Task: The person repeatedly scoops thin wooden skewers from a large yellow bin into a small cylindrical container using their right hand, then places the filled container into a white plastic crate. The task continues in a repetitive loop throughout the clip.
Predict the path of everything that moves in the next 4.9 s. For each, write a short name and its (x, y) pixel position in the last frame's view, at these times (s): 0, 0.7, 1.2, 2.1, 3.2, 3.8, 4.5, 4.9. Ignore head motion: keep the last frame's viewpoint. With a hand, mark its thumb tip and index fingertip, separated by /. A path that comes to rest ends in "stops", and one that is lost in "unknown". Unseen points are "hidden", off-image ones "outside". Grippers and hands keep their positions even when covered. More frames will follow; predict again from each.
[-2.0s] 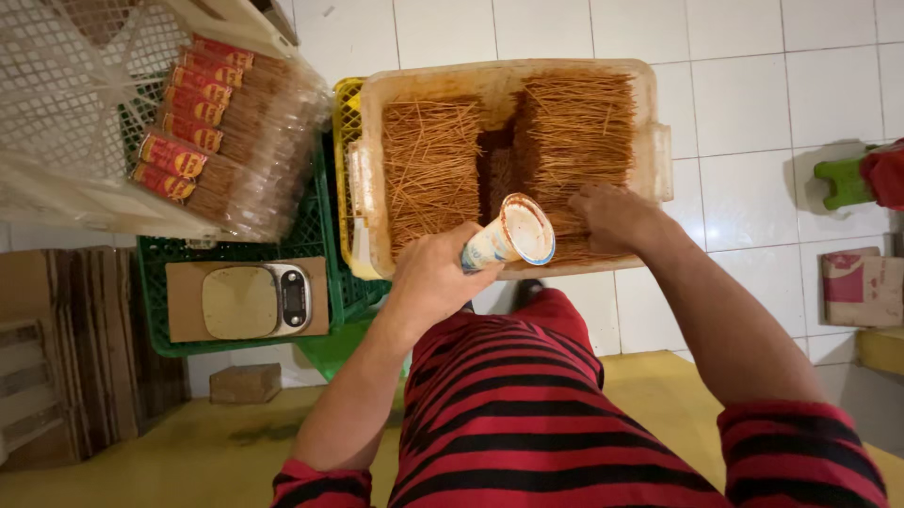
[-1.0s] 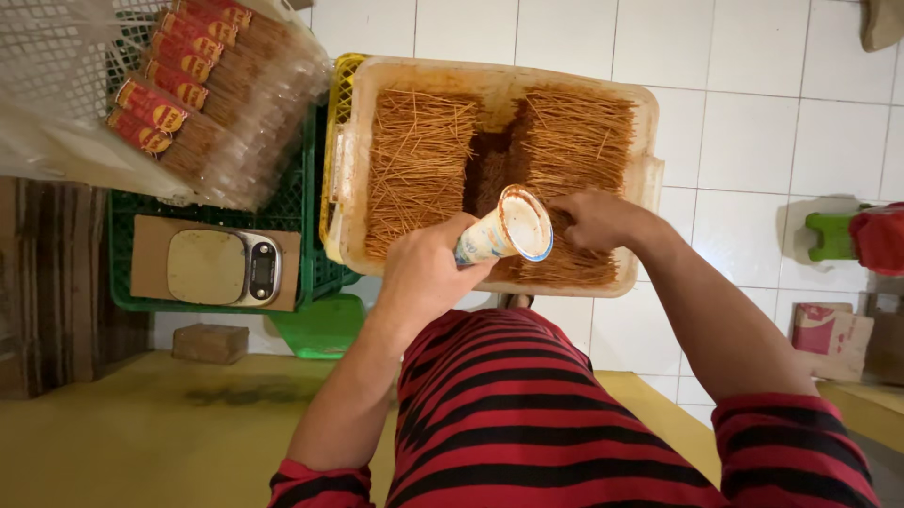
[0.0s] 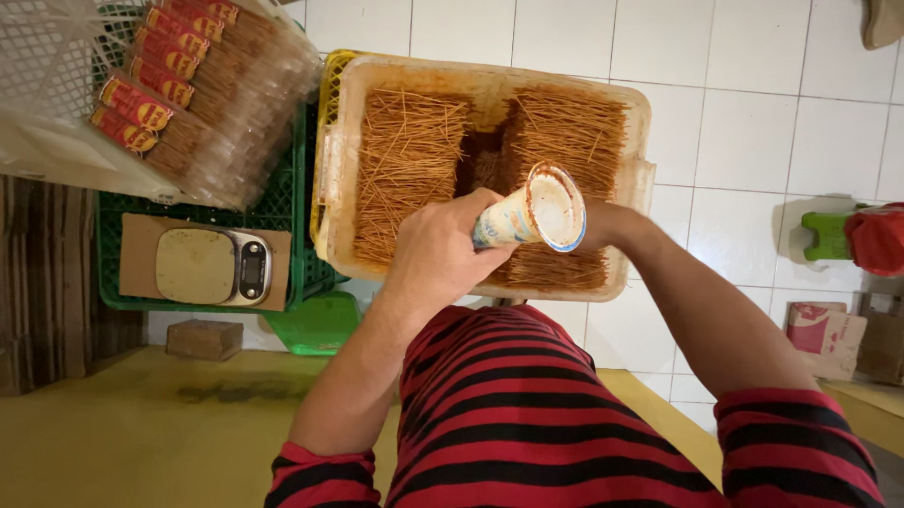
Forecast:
white and blue paper cup funnel: (534, 213) (524, 214) (520, 216) (514, 221) (337, 222) (413, 246) (515, 222) (486, 143)
clear plastic packet with red label: hidden hidden hidden hidden hidden (302, 297) (429, 244) (510, 210)
left hand: (515, 244)/(507, 210) (509, 246)/(499, 213) (507, 251)/(494, 216) (498, 254)/(486, 220) (348, 248)/(321, 214) (395, 284)/(382, 274) (518, 258)/(507, 214) (547, 257)/(534, 189)
right hand: (547, 244)/(530, 223) (559, 267)/(547, 242) (560, 256)/(545, 229) (563, 257)/(551, 236) (467, 187)/(461, 163) (488, 169)/(481, 148) (648, 190)/(587, 138) (491, 217)/(489, 189)

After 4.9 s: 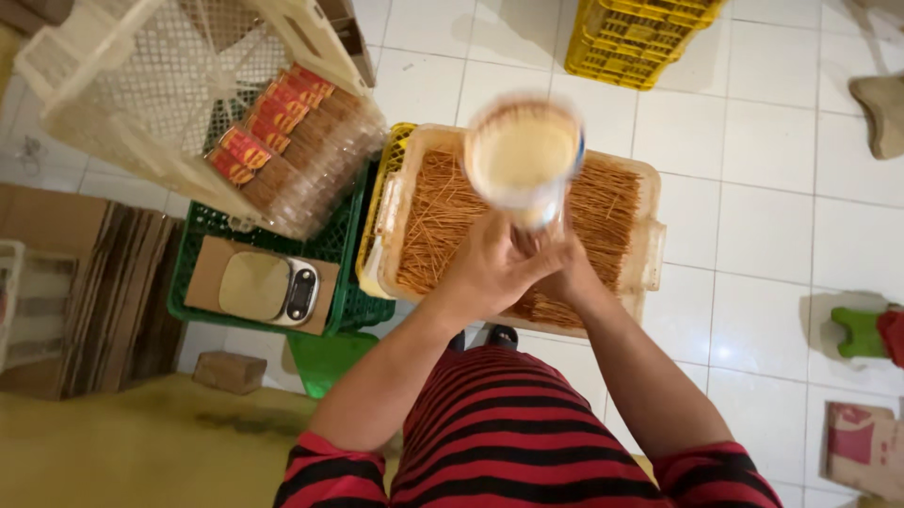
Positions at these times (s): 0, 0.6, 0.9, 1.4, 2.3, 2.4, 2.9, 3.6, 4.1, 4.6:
white and blue paper cup funnel: (525, 162) (618, 140) (548, 205) (476, 271) (459, 225) (455, 219) (444, 229) (502, 241) (564, 228) (522, 238)
bundle of thin orange-brown sticks: hidden (524, 247) (507, 235) (459, 193) hidden hidden hidden hidden hidden hidden
clear plastic packet with red label: (538, 241) (528, 243) (506, 224) (455, 184) (280, 143) stops
clear plastic packet with red label: hidden hidden hidden hidden hidden hidden (382, 223) (323, 208) (498, 255) (480, 266)
left hand: (570, 249)/(561, 204) (535, 272)/(520, 261) (529, 234)/(520, 209) (461, 192)/(462, 164) (313, 155)/(279, 122) (339, 173)/(321, 156) (376, 215)/(377, 211) (297, 186)/(314, 188) (490, 244)/(491, 255) (514, 277)/(509, 258)
right hand: (521, 246)/(520, 223) (617, 159)/(667, 65) (493, 271)/(494, 218) (447, 262)/(453, 208) (451, 222)/(475, 194) (448, 218)/(473, 186) (434, 233)/(459, 197) (509, 231)/(519, 207) (552, 231)/(575, 193) (554, 243)/(563, 175)

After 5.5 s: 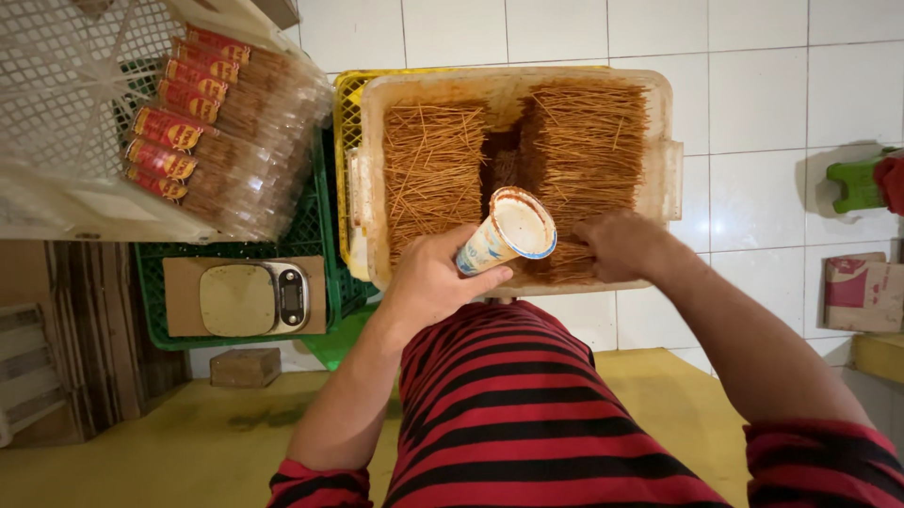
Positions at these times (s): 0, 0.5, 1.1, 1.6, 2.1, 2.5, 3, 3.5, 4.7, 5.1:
white and blue paper cup funnel: (507, 233) (504, 231) (500, 233) (501, 235) (503, 236) (503, 236) (503, 236) (502, 237) (382, 226) (300, 222)
bundle of thin orange-brown sticks: hidden hidden hidden hidden hidden hidden hidden hidden (505, 184) (451, 198)
left hand: (507, 273)/(501, 239) (505, 272)/(495, 242) (500, 274)/(489, 248) (501, 277)/(492, 254) (503, 277)/(492, 254) (503, 277)/(494, 260) (503, 278)/(493, 255) (502, 278)/(494, 260) (395, 269)/(381, 220) (314, 261)/(300, 231)
right hand: (596, 263)/(582, 239) (588, 248)/(575, 224) (599, 262)/(574, 223) (590, 264)/(574, 230) (606, 253)/(577, 234) (603, 258)/(577, 234) (593, 268)/(579, 245) (592, 263)/(571, 236) (495, 179)/(489, 160) (444, 206)/(442, 196)

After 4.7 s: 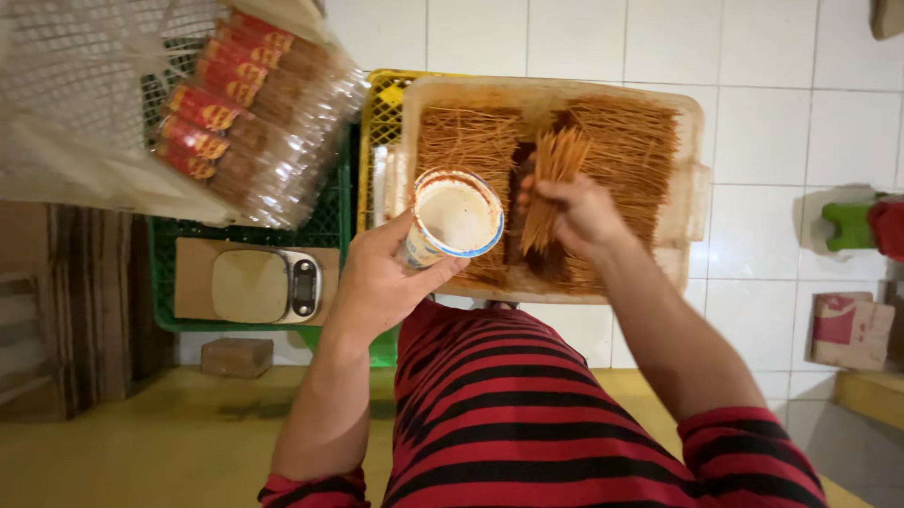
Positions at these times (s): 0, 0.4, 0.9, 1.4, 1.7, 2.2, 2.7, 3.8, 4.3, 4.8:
white and blue paper cup funnel: (452, 219) (367, 208) (423, 232) (535, 222) (584, 216) (558, 114) (621, 110) (476, 222) (497, 237) (495, 221)
bundle of thin orange-brown sticks: (549, 190) (489, 199) (505, 163) (609, 159) (581, 217) (542, 208) (509, 201) (331, 164) hidden hidden
clear plastic packet with red label: hidden hidden (289, 290) (381, 261) (441, 243) (549, 209) (511, 199) (326, 182) (271, 112) (261, 107)
left hand: (462, 261)/(451, 213) (378, 248)/(365, 217) (404, 268)/(392, 259) (541, 257)/(531, 231) (583, 248)/(568, 211) (594, 233)/(574, 206) (516, 229)/(493, 208) (350, 174)/(353, 163) (309, 138)/(267, 89) (387, 198)/(376, 192)
right hand: (541, 184)/(535, 165) (482, 207)/(479, 197) (498, 153)/(495, 137) (555, 191)/(567, 147) (680, 198)/(676, 146) (525, 225)/(527, 197) (601, 136)/(653, 4) (451, 221)/(463, 170) (480, 231)/(495, 190) (477, 217)/(498, 181)

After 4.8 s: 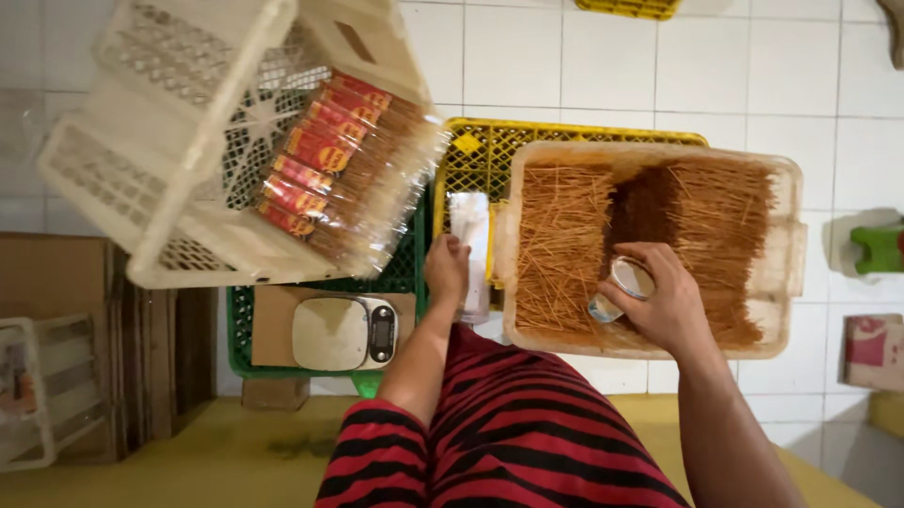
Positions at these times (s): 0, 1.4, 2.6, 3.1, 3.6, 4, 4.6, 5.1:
white and blue paper cup funnel: (621, 289) (834, 297) (746, 328) (747, 328) (753, 329) stops
clear plastic packet with red label: (466, 254) (704, 357) hidden hidden hidden hidden hidden hidden
left hand: (468, 245)/(456, 239) (718, 341)/(696, 346) (757, 368)/(737, 347) (760, 368)/(730, 344) (765, 369)/(736, 346) stops
right hand: (602, 285)/(623, 249) (823, 301)/(849, 263) (745, 339)/(728, 313) (744, 332)/(716, 305) (753, 324)/(705, 299) (747, 348)/(706, 311) (756, 334)/(710, 311) (732, 345)/(702, 311)

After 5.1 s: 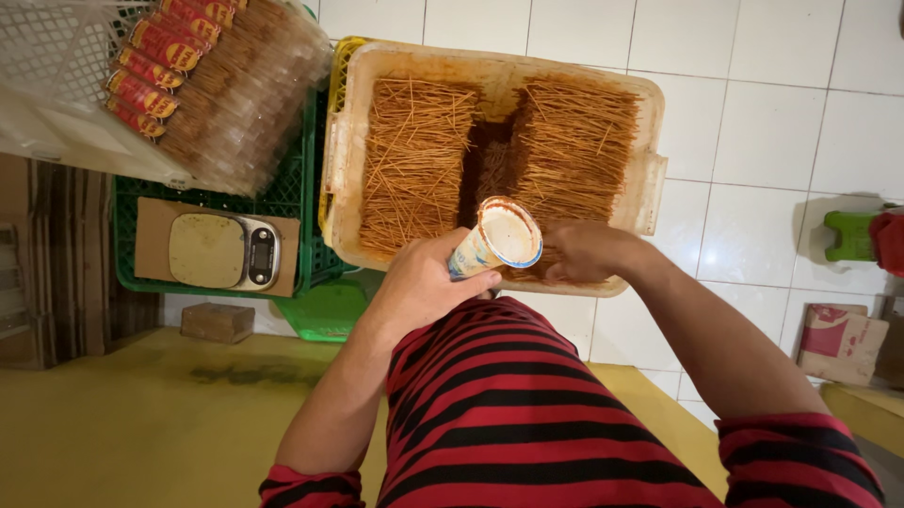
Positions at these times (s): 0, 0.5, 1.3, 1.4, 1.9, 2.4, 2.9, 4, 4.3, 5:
white and blue paper cup funnel: (497, 238) (496, 241) (503, 244) (503, 244) (504, 245) (503, 244) (497, 244) (365, 227) (424, 217) (425, 163)
bundle of thin orange-brown sticks: hidden hidden hidden hidden hidden hidden hidden (472, 169) (481, 139) (444, 179)
left hand: (496, 279)/(483, 255) (497, 280)/(482, 256) (500, 280)/(487, 251) (500, 280)/(487, 251) (500, 282)/(488, 251) (500, 280)/(486, 253) (494, 280)/(482, 255) (348, 256)/(340, 238) (419, 254)/(422, 231) (419, 200)/(428, 159)
right hand: (548, 281)/(532, 248) (564, 279)/(536, 245) (563, 280)/(543, 253) (561, 282)/(544, 257) (561, 284)/(531, 253) (560, 283)/(535, 253) (571, 272)/(537, 235) (463, 159)/(465, 149) (471, 129)/(478, 111) (460, 167)/(479, 147)

